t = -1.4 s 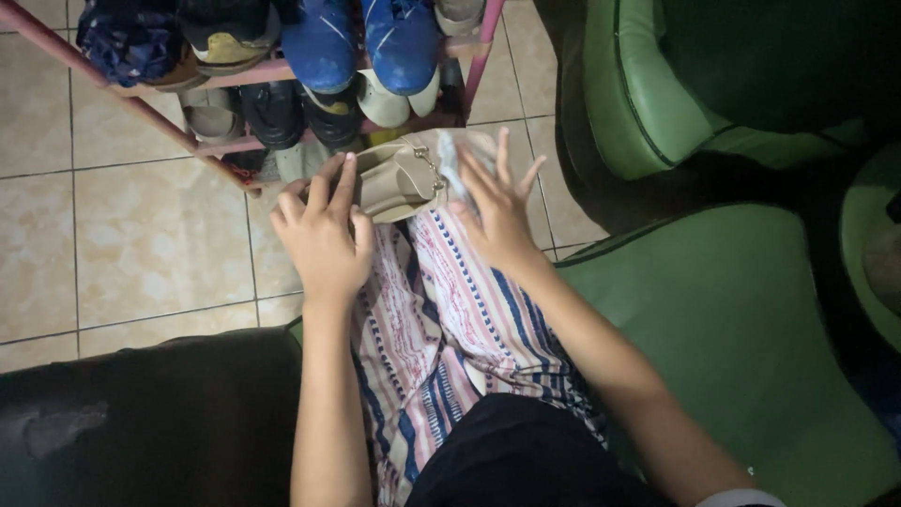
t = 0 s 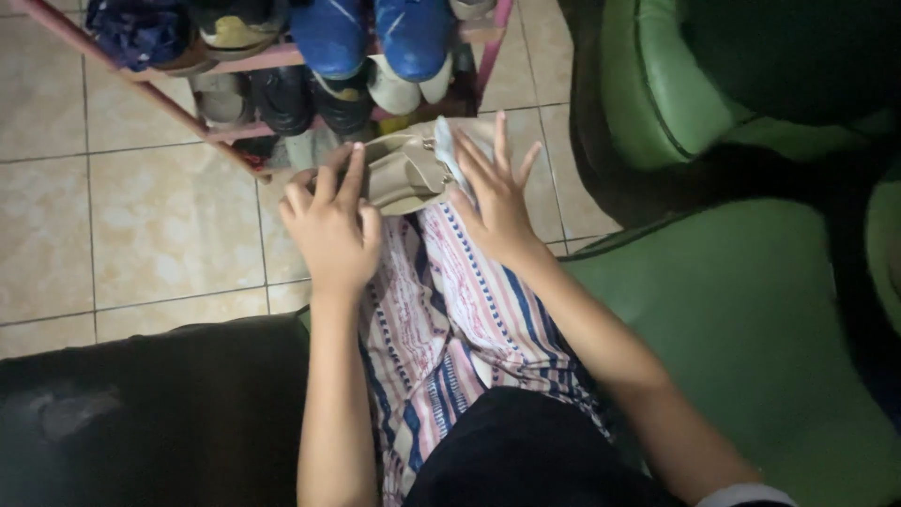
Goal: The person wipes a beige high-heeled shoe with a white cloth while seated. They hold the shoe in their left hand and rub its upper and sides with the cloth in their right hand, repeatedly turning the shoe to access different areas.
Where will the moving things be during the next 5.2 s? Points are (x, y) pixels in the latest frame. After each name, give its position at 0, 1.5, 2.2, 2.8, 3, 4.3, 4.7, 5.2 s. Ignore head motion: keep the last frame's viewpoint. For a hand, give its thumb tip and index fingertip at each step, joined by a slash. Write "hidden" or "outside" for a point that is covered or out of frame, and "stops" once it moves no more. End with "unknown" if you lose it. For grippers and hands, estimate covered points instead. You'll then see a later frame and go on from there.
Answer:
white cloth: (448, 152) (448, 150) (466, 166) (474, 151) (462, 136) (446, 156) (451, 128) (469, 134)
left hand: (367, 206)/(362, 148) (350, 195)/(349, 141) stops
right hand: (446, 185)/(446, 135) (448, 195)/(446, 138) (465, 209)/(470, 155) (475, 185)/(473, 134) (466, 168)/(465, 117) (448, 193)/(445, 140) (450, 165)/(455, 112) (468, 169)/(470, 119)

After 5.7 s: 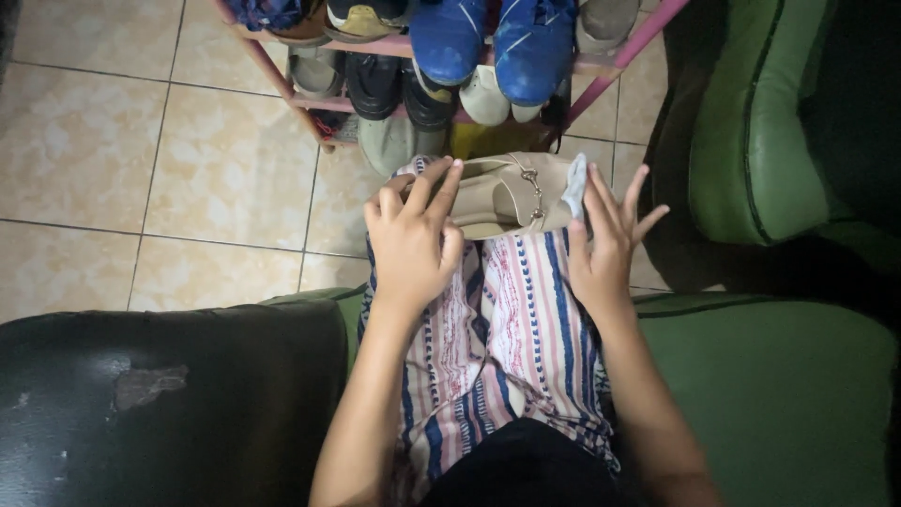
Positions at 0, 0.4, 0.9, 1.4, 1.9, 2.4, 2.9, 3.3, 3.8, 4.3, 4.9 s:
beige high-heeled shoe: (501, 194) (500, 197) (504, 202) (502, 199) (505, 194) (517, 182) (509, 184) (510, 182) (510, 186) (522, 184) (511, 179)
white cloth: (576, 184) (549, 186) (586, 185) (601, 184) (605, 187) (623, 175) (548, 162) (438, 192) (561, 158) (628, 163) (508, 156)
left hand: (445, 219)/(463, 164) (445, 221)/(461, 165) (446, 218)/(450, 159) (411, 224)/(374, 186) (424, 225)/(386, 179) (426, 233)/(418, 163) (427, 238)/(434, 169) (427, 239)/(431, 175) (424, 240)/(433, 171) stops
right hand: (572, 215)/(580, 173) (544, 216)/(550, 171) (581, 201)/(591, 165) (592, 199)/(607, 170) (590, 202)/(611, 171) (608, 186)/(632, 159) (533, 192)/(549, 145) (442, 229)/(439, 179) (549, 187)/(564, 140) (601, 176)/(635, 138) (484, 202)/(503, 145)

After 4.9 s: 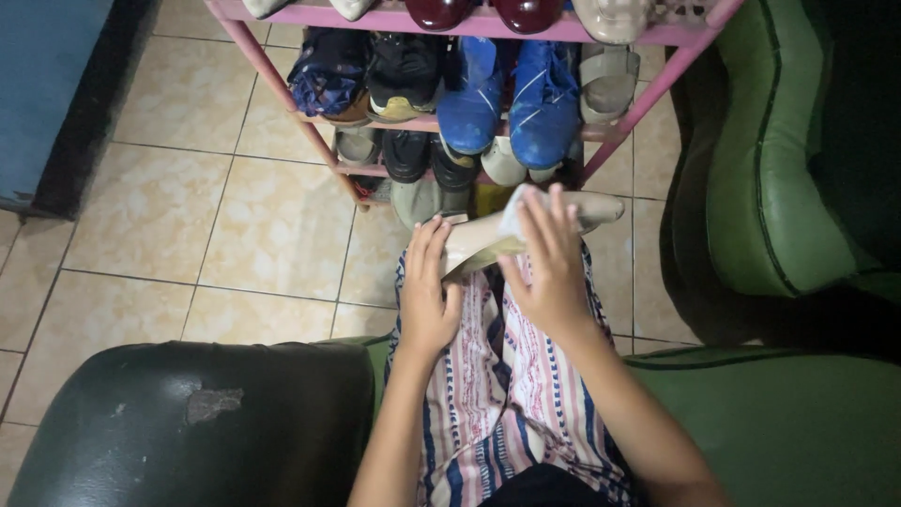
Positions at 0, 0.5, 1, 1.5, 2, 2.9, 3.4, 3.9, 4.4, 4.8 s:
white cloth: (518, 211) (460, 243) (536, 208) (622, 207) (561, 208) (566, 210) (595, 207) (486, 241) (463, 248) (535, 223)
right hand: (498, 251)/(514, 203) (456, 285)/(457, 240) (547, 227)/(539, 201) (636, 219)/(630, 193) (546, 239)/(563, 196) (589, 226)/(568, 207) (613, 224)/(601, 198) (509, 250)/(484, 236) (482, 259)/(457, 244) (559, 236)/(535, 223)

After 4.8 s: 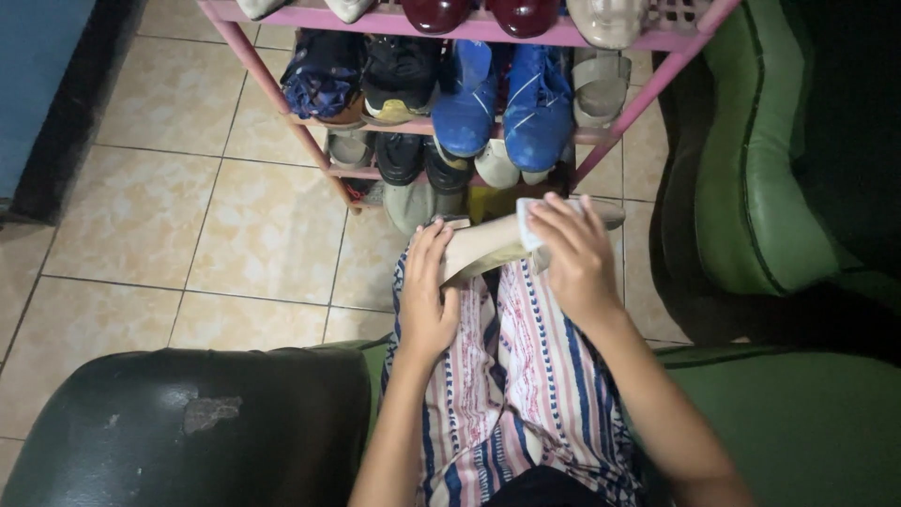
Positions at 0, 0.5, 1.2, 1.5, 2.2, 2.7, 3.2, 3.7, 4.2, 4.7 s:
white cloth: (529, 223) (600, 210) (473, 245) (456, 249) (544, 221) (578, 211) (475, 245) (499, 235) (579, 213) (572, 211)
right hand: (553, 236)/(529, 222) (620, 224)/(603, 203) (494, 256)/(467, 242) (473, 263)/(448, 247) (571, 233)/(546, 215) (596, 228)/(584, 203) (495, 255)/(471, 243) (526, 243)/(498, 231) (602, 222)/(581, 205) (592, 227)/(575, 205)

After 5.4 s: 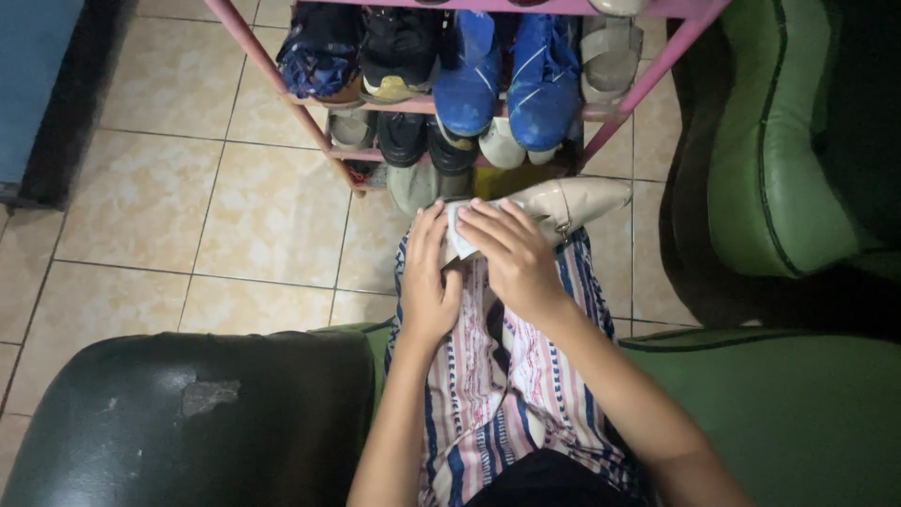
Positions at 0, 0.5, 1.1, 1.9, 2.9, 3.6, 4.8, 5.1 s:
white cloth: (460, 228) (524, 210) (595, 190) (479, 221) (631, 186) (637, 197) (579, 180) (500, 192)
left hand: (444, 265)/(452, 212) (445, 267)/(454, 208) (445, 268)/(453, 210) (445, 269)/(454, 211) (445, 263)/(447, 196) (445, 243)/(439, 227) (471, 247)/(458, 202) (468, 245)/(456, 204)
right hand: (485, 238)/(455, 224) (550, 222)/(524, 207) (617, 203)/(597, 179) (505, 233)/(473, 217) (621, 196)/(634, 169) (633, 190)/(620, 201) (595, 195)/(583, 179) (508, 226)/(491, 201)

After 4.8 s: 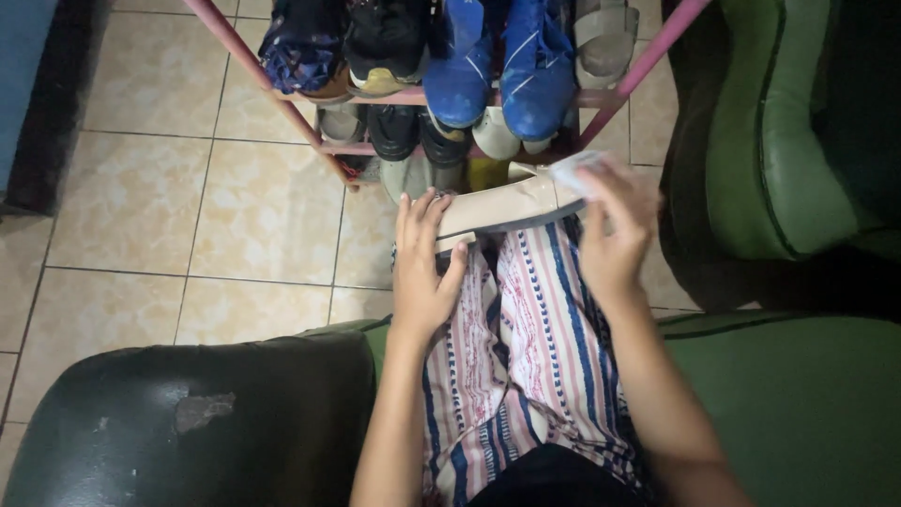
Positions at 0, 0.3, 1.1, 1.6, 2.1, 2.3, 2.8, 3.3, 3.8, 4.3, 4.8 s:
white cloth: (574, 172) (493, 186) (466, 198) (532, 185) (609, 168) (546, 183) (470, 206) (613, 168) (502, 194) (455, 208) (455, 211)
left hand: (465, 244)/(451, 199) (463, 243)/(449, 200) (464, 244)/(434, 186) (464, 247)/(437, 188) (463, 246)/(439, 190) (461, 242)/(439, 186) (461, 245)/(437, 188) (464, 246)/(440, 191) (465, 247)/(437, 189) (462, 253)/(417, 194) (463, 254)/(421, 194)
right hand: (591, 186)/(578, 171) (503, 221)/(485, 196) (480, 230)/(459, 209) (551, 214)/(526, 204) (628, 187)/(618, 166) (562, 207)/(541, 191) (480, 241)/(461, 225) (634, 189)/(620, 165) (519, 228)/(498, 211) (470, 238)/(447, 220) (470, 246)/(449, 227)

